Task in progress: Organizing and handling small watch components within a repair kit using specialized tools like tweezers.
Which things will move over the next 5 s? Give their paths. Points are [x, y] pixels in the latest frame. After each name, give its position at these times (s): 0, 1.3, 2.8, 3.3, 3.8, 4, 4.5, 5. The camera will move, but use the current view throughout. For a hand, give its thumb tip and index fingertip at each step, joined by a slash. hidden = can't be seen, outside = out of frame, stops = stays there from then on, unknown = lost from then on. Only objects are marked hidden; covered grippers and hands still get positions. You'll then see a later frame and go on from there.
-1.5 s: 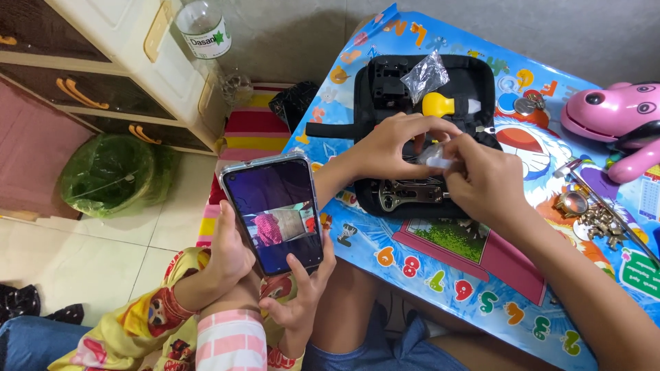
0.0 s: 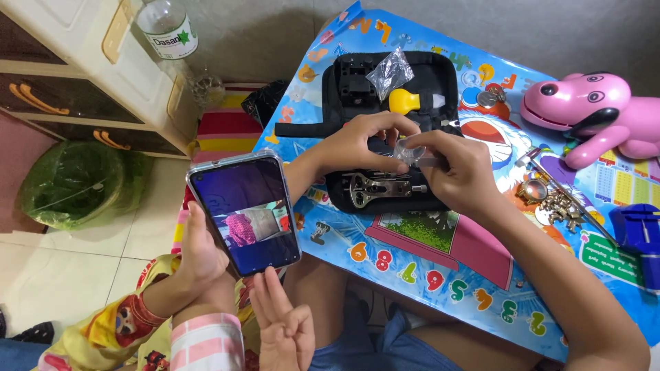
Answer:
small clear zip bag: [407, 154] [402, 129] [397, 131] [397, 130] [398, 130] [399, 131] stops
metal tweezers: hidden [454, 145] [437, 160] [435, 158] [446, 155] [444, 157] [454, 149] [514, 130]
left hand: [408, 174]/[422, 137] [409, 144]/[410, 118] [405, 144]/[406, 118] [405, 142]/[405, 117] [406, 146]/[406, 121] [405, 146]/[406, 121] [404, 148]/[407, 123] [407, 156]/[409, 131]
right hand: [431, 149]/[409, 144] [420, 142]/[422, 132] [405, 156]/[421, 174] [406, 156]/[421, 171] [411, 156]/[427, 172] [410, 156]/[425, 173] [422, 146]/[437, 169] [465, 120]/[474, 149]

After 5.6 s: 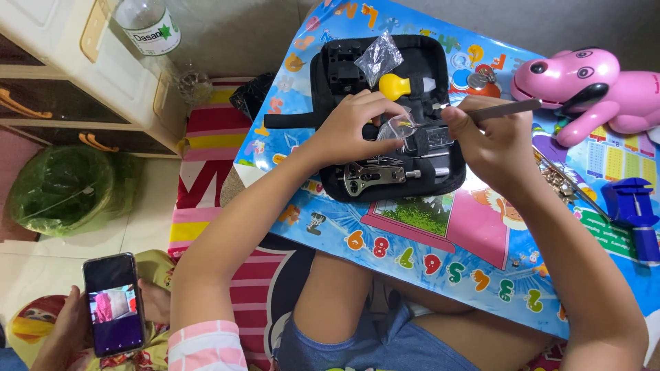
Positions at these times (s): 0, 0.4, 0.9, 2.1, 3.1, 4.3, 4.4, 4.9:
small clear zip bag: [396, 129] [395, 128] [394, 124] [392, 109] [396, 109] [399, 120] [398, 120] [398, 113]
metal tweezers: [487, 113] [480, 115] [493, 106] [435, 142] [431, 134] [468, 120] [467, 125] [446, 146]
left hand: [404, 147]/[403, 122] [405, 142]/[409, 115] [405, 140]/[406, 113] [397, 123]/[401, 93] [401, 126]/[404, 97] [396, 139]/[405, 110] [396, 138]/[406, 110] [397, 131]/[404, 103]
right hand: [443, 108]/[454, 135] [442, 102]/[449, 137] [454, 92]/[461, 132] [405, 142]/[413, 147] [401, 140]/[411, 151] [458, 114]/[437, 139] [454, 116]/[441, 143] [419, 145]/[426, 164]

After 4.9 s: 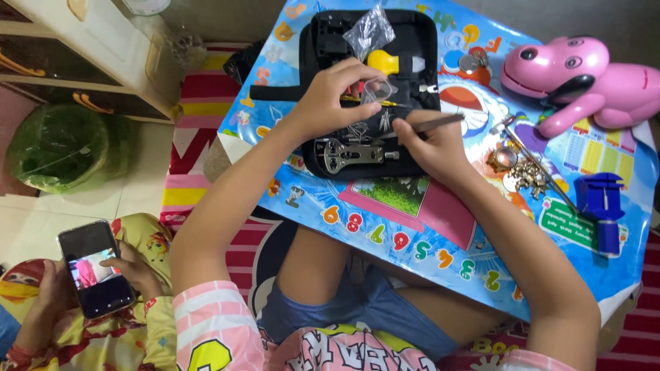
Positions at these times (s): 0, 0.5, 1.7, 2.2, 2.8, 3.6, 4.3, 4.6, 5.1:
small clear zip bag: [376, 92] [373, 93] [377, 102] [375, 104] [375, 103] [370, 85] [367, 79] [367, 79] [371, 101]
metal tweezers: [423, 127] [425, 132] [429, 134] [425, 132] [432, 121] [432, 124] [424, 126] [424, 126] [446, 107]
left hand: [375, 110]/[383, 82] [378, 107]/[383, 78] [377, 118]/[385, 92] [379, 117]/[386, 92] [378, 117]/[387, 91] [377, 98]/[381, 72] [375, 91]/[377, 66] [376, 91]/[378, 68] [378, 110]/[382, 84]
right hand: [397, 125]/[403, 144] [398, 123]/[408, 144] [397, 117]/[408, 135] [398, 115]/[410, 138] [407, 102]/[415, 136] [399, 113]/[412, 135] [400, 114]/[408, 136] [401, 113]/[409, 137] [439, 97]/[424, 132]

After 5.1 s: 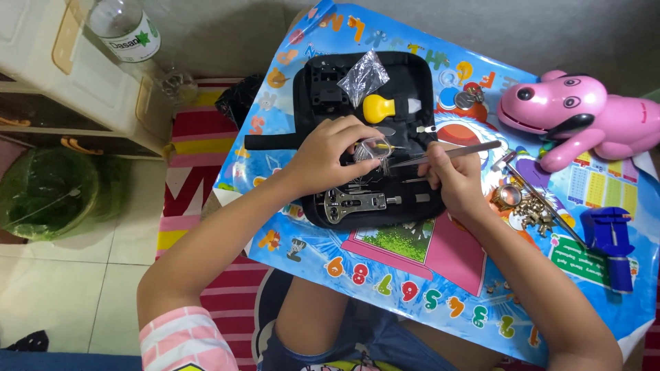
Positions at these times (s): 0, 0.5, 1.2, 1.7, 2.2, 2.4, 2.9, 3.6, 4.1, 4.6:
small clear zip bag: [371, 153] [384, 161] [380, 162] [379, 161] [381, 159] [378, 155] [378, 156] [384, 163] [384, 167] [373, 135]
metal tweezers: [447, 155] [457, 136] [452, 138] [449, 140] [453, 137] [456, 133] [453, 138] [448, 141] [435, 162] [441, 158]
left hand: [378, 161]/[382, 136] [381, 175]/[386, 150] [384, 181]/[388, 152] [382, 179]/[390, 149] [383, 173]/[397, 140] [383, 168]/[392, 143] [384, 171]/[394, 141] [388, 180]/[400, 124] [388, 185]/[401, 121] [375, 139]/[370, 83]
right hand: [440, 146]/[425, 177] [461, 123]/[437, 165] [451, 126]/[427, 164] [442, 130]/[424, 166] [452, 125]/[430, 162] [459, 122]/[433, 159] [454, 126]/[431, 164] [440, 135]/[428, 170] [408, 157]/[413, 178] [414, 150]/[416, 174]

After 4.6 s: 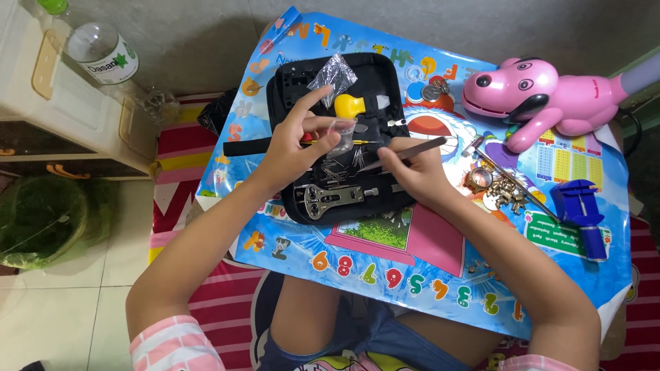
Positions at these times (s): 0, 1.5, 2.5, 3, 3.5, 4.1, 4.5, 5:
small clear zip bag: [340, 136] [336, 138] [326, 131] [327, 132] [330, 134] [334, 136] [343, 152] [342, 150]
metal tweezers: [406, 154] [387, 163] [392, 167] [384, 176] [385, 171] [411, 137] stops
left hand: [341, 139]/[332, 89] [337, 144]/[326, 91] [326, 128]/[318, 90] [327, 129]/[320, 93] [330, 133]/[325, 96] [342, 146]/[332, 103] [349, 171]/[349, 120] [348, 169]/[344, 116]
right hand: [381, 148]/[386, 171] [355, 168]/[375, 174] [359, 163]/[374, 177] [354, 170]/[368, 182] [354, 168]/[367, 183] [393, 134]/[389, 161] [395, 135]/[387, 160] [392, 135]/[384, 164]

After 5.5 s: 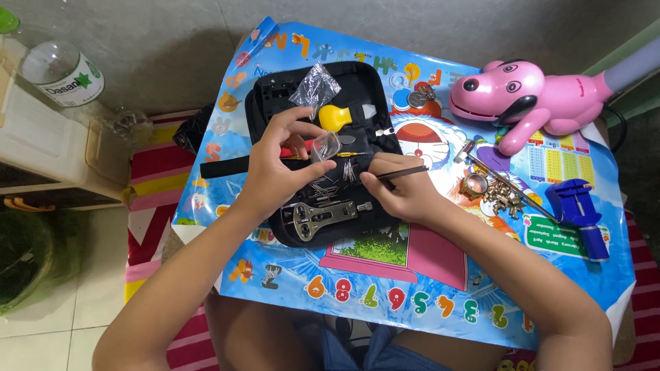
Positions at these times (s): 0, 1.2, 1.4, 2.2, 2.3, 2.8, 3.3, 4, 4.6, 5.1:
small clear zip bag: [325, 147] [342, 166] [341, 165] [327, 147] [328, 147] [327, 145] [332, 154] [327, 144] [321, 134] [323, 134]
metal tweezers: [392, 175] [413, 155] [414, 158] [385, 176] [385, 177] [381, 176] [413, 142] [434, 155] [380, 191] [391, 176]
left hand: [335, 164]/[312, 112] [347, 181]/[340, 130] [345, 179]/[338, 128] [336, 162]/[310, 110] [336, 162]/[310, 110] [336, 159]/[310, 109] [342, 168]/[323, 118] [335, 155]/[312, 111] [330, 148]/[302, 106] [331, 148]/[305, 107]
right hand: [362, 169]/[377, 191] [385, 152]/[385, 177] [385, 158]/[385, 178] [352, 177]/[368, 186] [351, 177]/[367, 186] [348, 176]/[366, 185] [402, 135]/[394, 168] [421, 158]/[399, 153] [376, 183]/[365, 159] [392, 179]/[386, 158]

